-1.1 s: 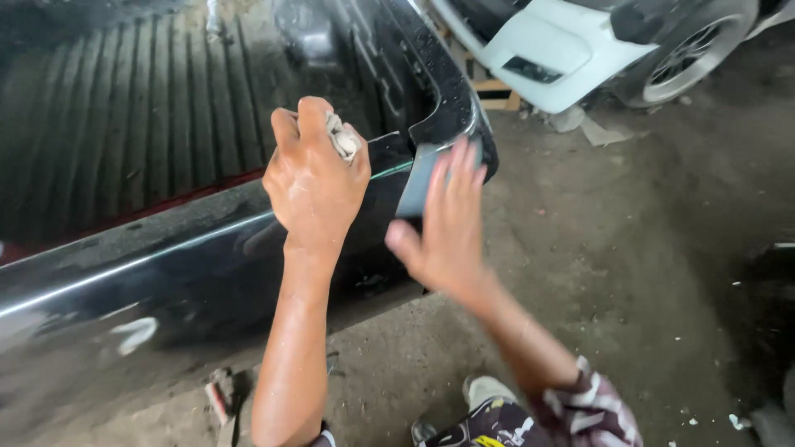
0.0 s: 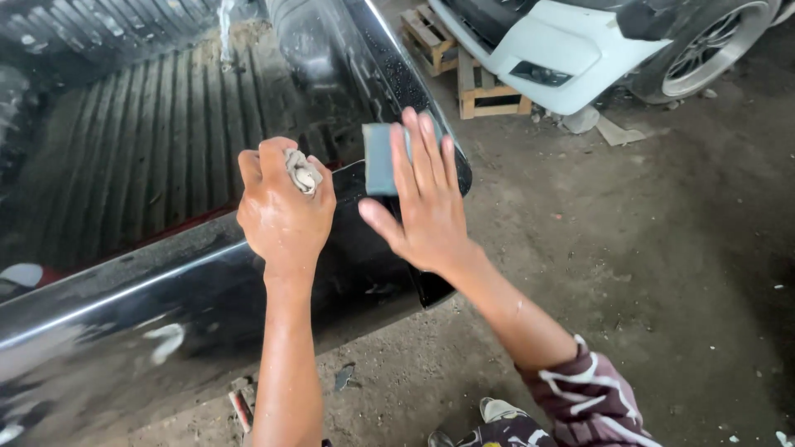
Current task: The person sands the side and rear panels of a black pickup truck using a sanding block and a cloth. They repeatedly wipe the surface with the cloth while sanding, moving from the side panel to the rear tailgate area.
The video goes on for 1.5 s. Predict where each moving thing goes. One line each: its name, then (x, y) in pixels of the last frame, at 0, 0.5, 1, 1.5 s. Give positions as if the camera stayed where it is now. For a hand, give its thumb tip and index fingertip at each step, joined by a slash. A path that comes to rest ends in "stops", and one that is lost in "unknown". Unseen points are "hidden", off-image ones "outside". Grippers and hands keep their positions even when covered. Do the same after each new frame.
gray-blue sanding block: (395, 159) (438, 203) (461, 148) (459, 137)
right hand: (363, 204)/(398, 132) (405, 235)/(459, 161) (458, 191)/(471, 123) (454, 182)/(459, 122)

